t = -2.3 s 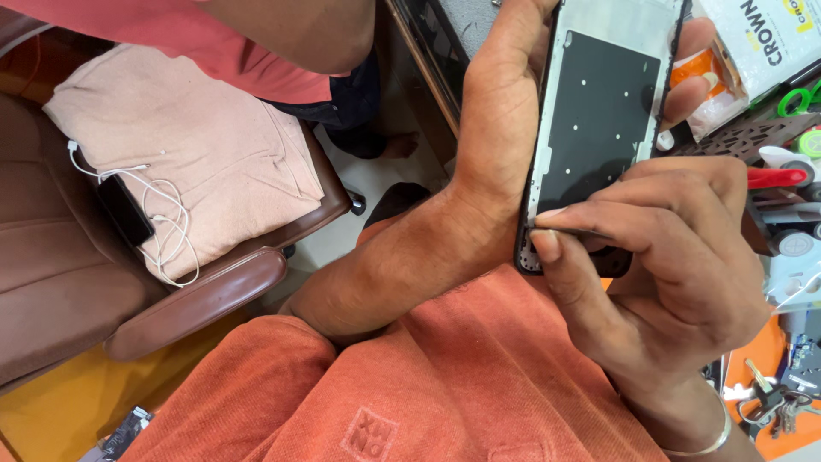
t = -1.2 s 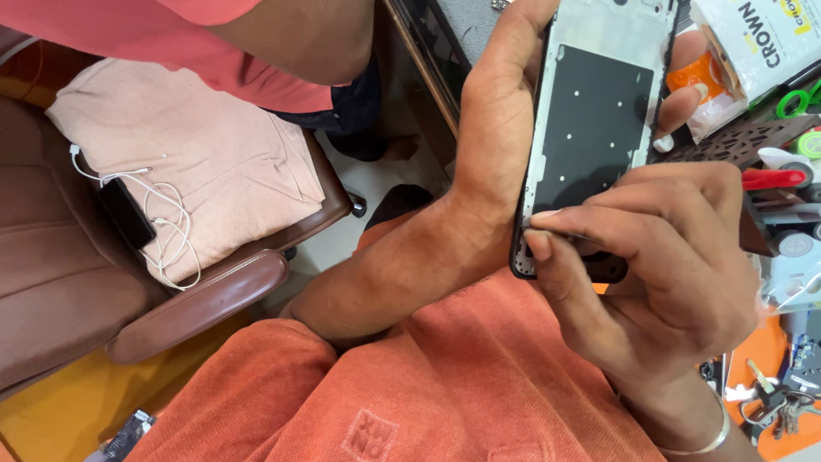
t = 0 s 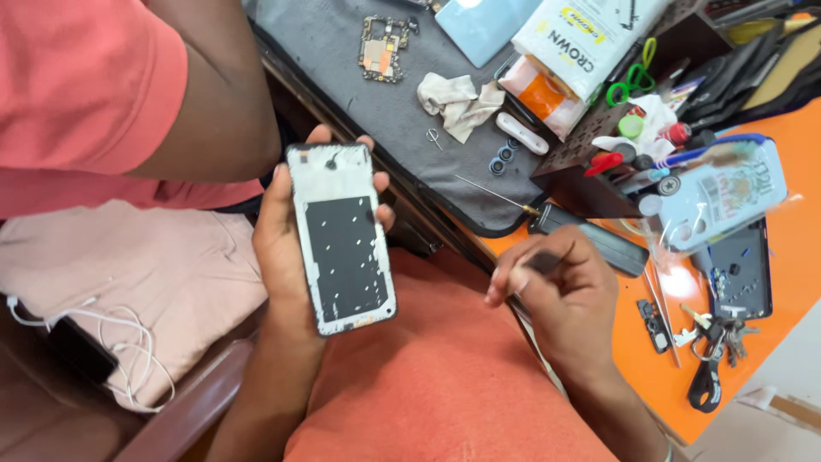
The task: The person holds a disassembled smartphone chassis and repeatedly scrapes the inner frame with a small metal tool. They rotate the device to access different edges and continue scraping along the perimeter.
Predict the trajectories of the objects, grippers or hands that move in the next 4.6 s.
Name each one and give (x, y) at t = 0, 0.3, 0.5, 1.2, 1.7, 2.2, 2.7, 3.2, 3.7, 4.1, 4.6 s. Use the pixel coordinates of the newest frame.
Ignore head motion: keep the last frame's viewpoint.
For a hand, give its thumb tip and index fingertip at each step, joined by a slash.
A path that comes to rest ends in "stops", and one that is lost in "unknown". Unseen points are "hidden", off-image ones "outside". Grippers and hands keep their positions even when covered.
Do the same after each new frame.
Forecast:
smartphone chassis: (341, 239) (378, 241) (394, 244) (448, 280) (448, 375) (497, 402) (503, 404) (489, 391) (476, 359) (464, 365) (461, 368)
small flat metal scraper: (539, 263) (652, 247) (649, 253) (609, 276) (521, 315) (535, 314) (535, 318) (521, 373) (494, 394) (482, 412) (480, 392)
left hand: (277, 164)/(322, 125) (319, 163)/(369, 123) (343, 159)/(397, 125) (422, 186)/(486, 186) (432, 279)/(491, 281) (479, 325)/(545, 291) (481, 314)/(548, 290) (471, 296)/(536, 292) (449, 283)/(510, 291) (434, 281)/(499, 278) (440, 279)/(496, 284)
right hand: (516, 268)/(533, 261) (635, 241)/(651, 244) (632, 253)/(650, 255) (577, 278)/(616, 264) (502, 309)/(520, 291) (530, 320)/(547, 302) (529, 313)/(546, 307) (495, 350)/(506, 335) (472, 372)/(475, 356) (454, 385)/(458, 371) (461, 383)/(471, 376)

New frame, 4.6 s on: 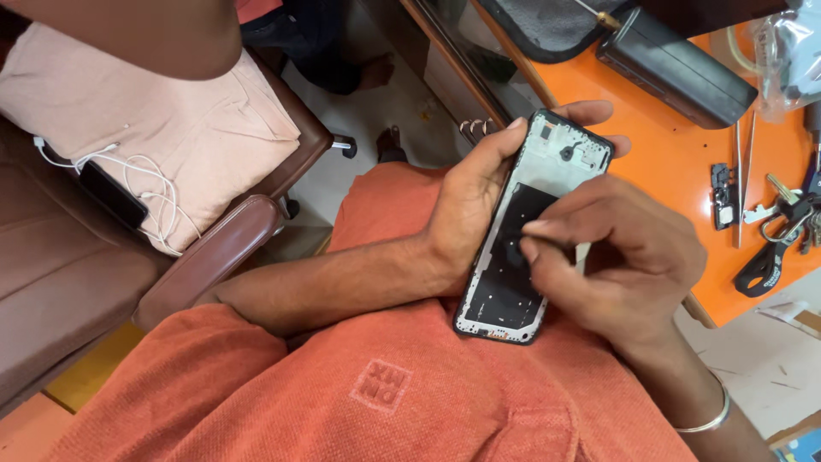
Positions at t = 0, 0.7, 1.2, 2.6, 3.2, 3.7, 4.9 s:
smartphone chassis: (529, 221) (529, 216) (531, 215) (604, 201) (599, 189) (601, 182) (604, 173)
small flat metal scraper: (552, 243) (541, 251) (537, 251) (607, 244) (607, 238) (601, 260) (603, 243)
left hand: (520, 114)/(590, 125) (517, 116)/(589, 127) (517, 115)/(594, 121) (587, 76)/(666, 77) (571, 67)/(660, 62) (576, 62)/(662, 53) (581, 48)/(675, 33)
right hand: (529, 233)/(544, 225) (524, 246)/(531, 232) (520, 243)/(527, 228) (574, 244)/(601, 218) (569, 236)/(604, 210) (562, 245)/(586, 221) (565, 234)/(591, 203)

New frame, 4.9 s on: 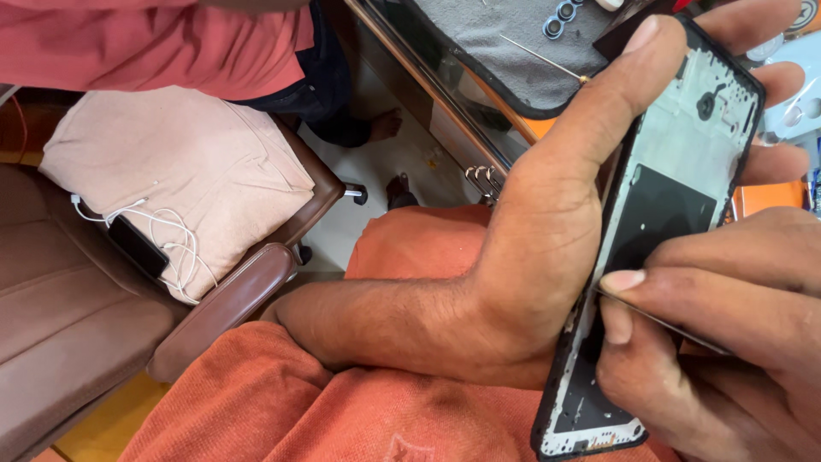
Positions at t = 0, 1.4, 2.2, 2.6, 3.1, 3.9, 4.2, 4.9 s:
smartphone chassis: (657, 231) (652, 223) (649, 231) (639, 230) (646, 231) (644, 229) (650, 225) (647, 220)
small flat metal scraper: (661, 322) (645, 318) (649, 318) (641, 306) (647, 323) (647, 320) (654, 325) (643, 320)
left hand: (629, 78)/(747, 64) (665, 44)/(799, 41) (615, 80)/(725, 74) (610, 74)/(717, 66) (611, 65)/(729, 53) (609, 70)/(718, 59) (607, 72)/(722, 58) (604, 40)/(728, 41)
right hand: (604, 304)/(646, 270) (579, 311)/(627, 278) (589, 308)/(628, 284) (581, 301)/(626, 268) (586, 303)/(628, 280) (577, 314)/(625, 283) (592, 312)/(628, 292) (580, 296)/(622, 275)

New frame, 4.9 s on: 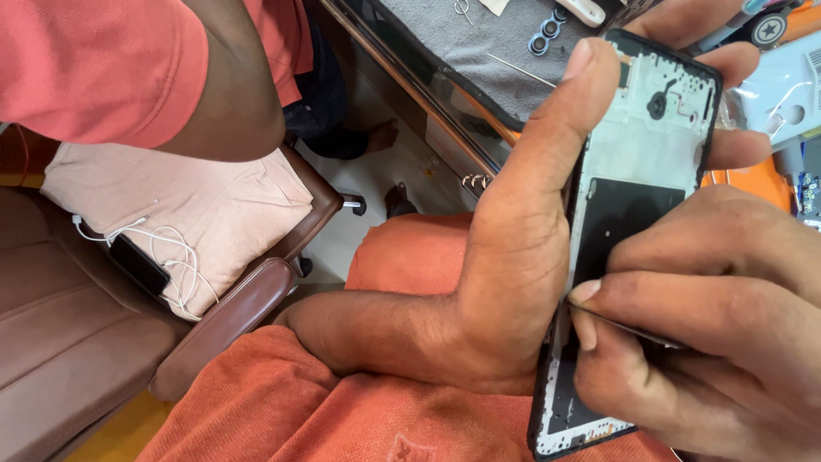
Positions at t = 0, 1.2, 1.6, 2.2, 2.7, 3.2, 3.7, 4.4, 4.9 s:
smartphone chassis: (626, 231) (621, 232) (630, 228) (628, 234) (632, 234) (629, 232) (627, 234) (606, 285) (630, 287)
small flat metal scraper: (626, 327) (622, 327) (634, 318) (637, 301) (640, 311) (642, 292) (639, 280) (659, 209) (711, 175)
left hand: (573, 66)/(691, 61) (563, 85)/(674, 66) (574, 91)/(687, 69) (571, 85)/(686, 72) (576, 95)/(688, 75) (579, 96)/(687, 74) (570, 99)/(682, 79) (590, 112)/(740, 89) (616, 130)/(753, 95)
right hand: (567, 305)/(603, 284) (572, 300)/(609, 280) (566, 318)/(607, 292) (579, 293)/(614, 272) (574, 311)/(587, 335) (579, 287)/(620, 273) (583, 268)/(625, 262) (623, 196)/(665, 186) (673, 151)/(713, 153)

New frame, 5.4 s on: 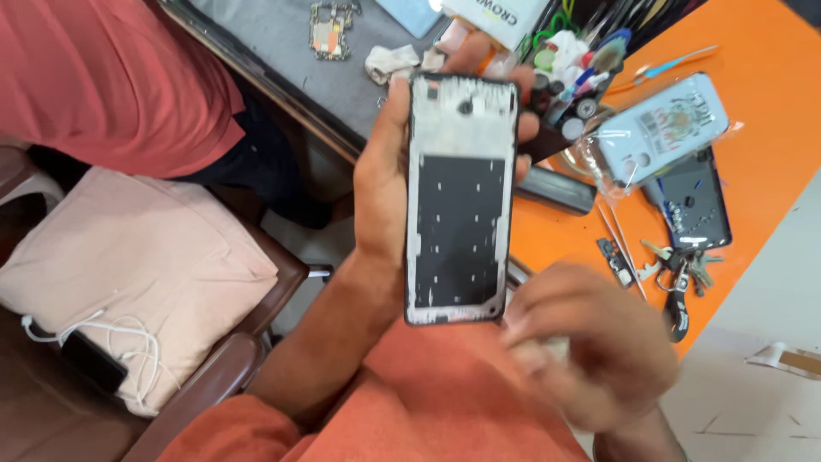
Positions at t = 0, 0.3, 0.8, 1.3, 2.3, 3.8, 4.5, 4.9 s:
smartphone chassis: (460, 198) (508, 199) (506, 183) (556, 229) (537, 188) (515, 156) (508, 173) (507, 172)
small flat metal scraper: (589, 283) (605, 332) (631, 413) (690, 398) (508, 238) (497, 282) (489, 335) (491, 313)
left hand: (394, 74)/(482, 63) (448, 98)/(545, 108) (426, 89)/(534, 92) (475, 81)/(588, 54) (477, 73)/(548, 58) (446, 66)/(526, 69) (448, 67)/(526, 67) (443, 71)/(521, 73)
right hand: (512, 337)/(512, 321) (468, 329)/(472, 326) (597, 399)/(607, 388) (663, 373)/(690, 338) (500, 245)/(505, 233) (482, 266)/(488, 262) (464, 285)/(473, 288) (473, 289)/(469, 281)

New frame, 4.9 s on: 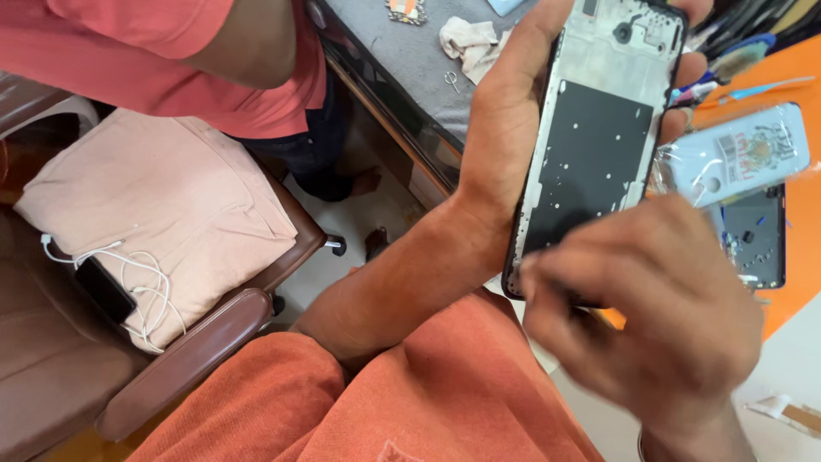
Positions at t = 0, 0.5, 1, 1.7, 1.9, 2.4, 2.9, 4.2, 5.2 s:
smartphone chassis: (594, 149) (580, 146) (581, 151) (585, 165) (580, 163) (604, 196) (574, 246) (540, 230) (549, 226)
small flat metal scraper: (567, 296) (569, 295) (573, 264) (568, 221) (565, 284) (605, 253) (621, 138) (594, 194) (614, 176)
left hand: (546, 24)/(639, 35) (537, 18)/(633, 19) (528, 22)/(627, 20) (536, 25)/(622, 16) (530, 27)/(621, 16) (546, 42)/(674, 44) (532, 89)/(645, 74) (541, 95)/(623, 95) (546, 106)/(622, 117)
right hand: (544, 269)/(550, 258) (531, 252)/(543, 244) (532, 243)/(545, 234) (550, 224)/(563, 213) (535, 259)/(550, 249) (562, 225)/(582, 219) (591, 124)/(620, 108) (570, 143)/(589, 139) (574, 153)/(593, 152)

